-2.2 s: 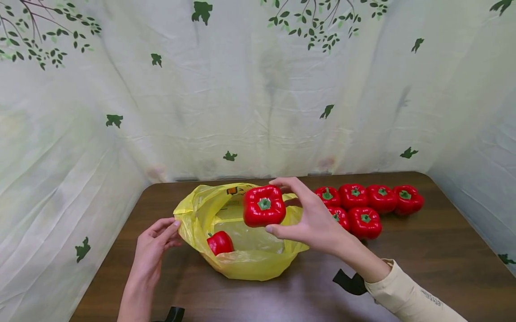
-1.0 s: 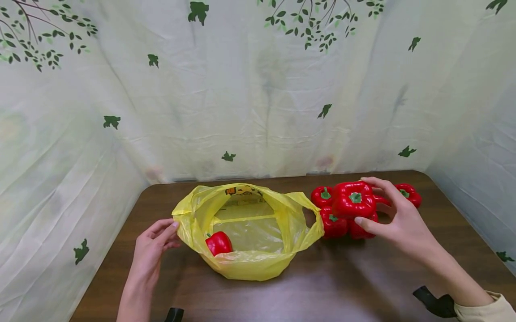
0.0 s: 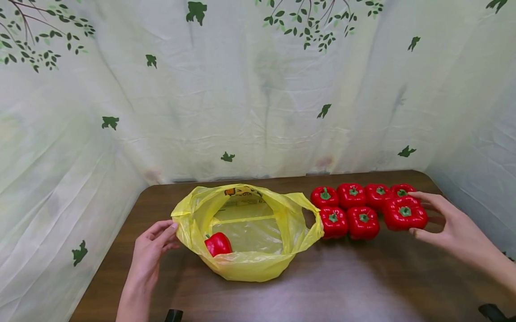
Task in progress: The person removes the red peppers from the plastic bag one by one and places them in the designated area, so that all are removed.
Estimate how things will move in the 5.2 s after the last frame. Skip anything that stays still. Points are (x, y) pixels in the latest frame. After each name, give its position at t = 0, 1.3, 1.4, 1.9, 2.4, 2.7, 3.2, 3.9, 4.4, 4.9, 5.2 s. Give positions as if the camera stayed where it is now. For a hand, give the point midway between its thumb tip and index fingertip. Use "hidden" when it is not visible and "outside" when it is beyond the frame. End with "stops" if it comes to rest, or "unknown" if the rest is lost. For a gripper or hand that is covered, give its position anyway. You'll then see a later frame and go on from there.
red bell pepper: (405, 214) (393, 219) stops
right hand: (399, 213) (390, 219) (391, 219) (395, 213) (371, 207) (351, 208) (314, 215) (266, 222) (237, 202) (216, 209) (213, 222)

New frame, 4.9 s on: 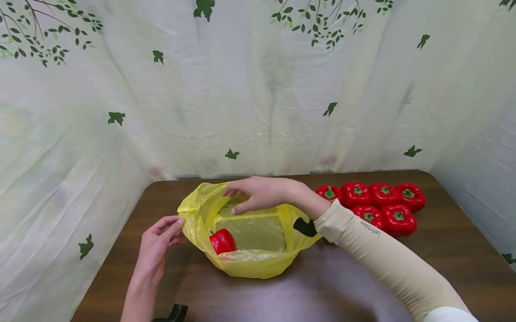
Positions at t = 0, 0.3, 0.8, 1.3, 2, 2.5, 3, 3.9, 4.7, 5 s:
red bell pepper: (223, 242) (223, 242) (223, 242) (223, 241) (223, 239) (225, 229) (226, 218) (227, 199) (243, 200) (261, 208)
right hand: (221, 206) (218, 218) (213, 235) (212, 236) (214, 232) (217, 222) (220, 212) (223, 195) (242, 199) (259, 207)

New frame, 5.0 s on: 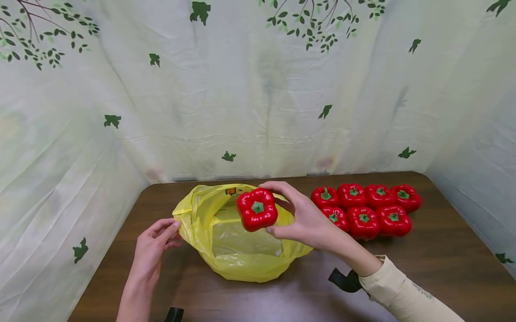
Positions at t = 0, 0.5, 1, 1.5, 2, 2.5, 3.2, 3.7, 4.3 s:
red bell pepper: (257, 209) (291, 214) (329, 211) (370, 208) (406, 210) (430, 212) (433, 223) (426, 223) (423, 220)
right hand: (256, 208) (289, 214) (328, 212) (369, 209) (405, 211) (428, 213) (431, 224) (421, 222) (418, 220)

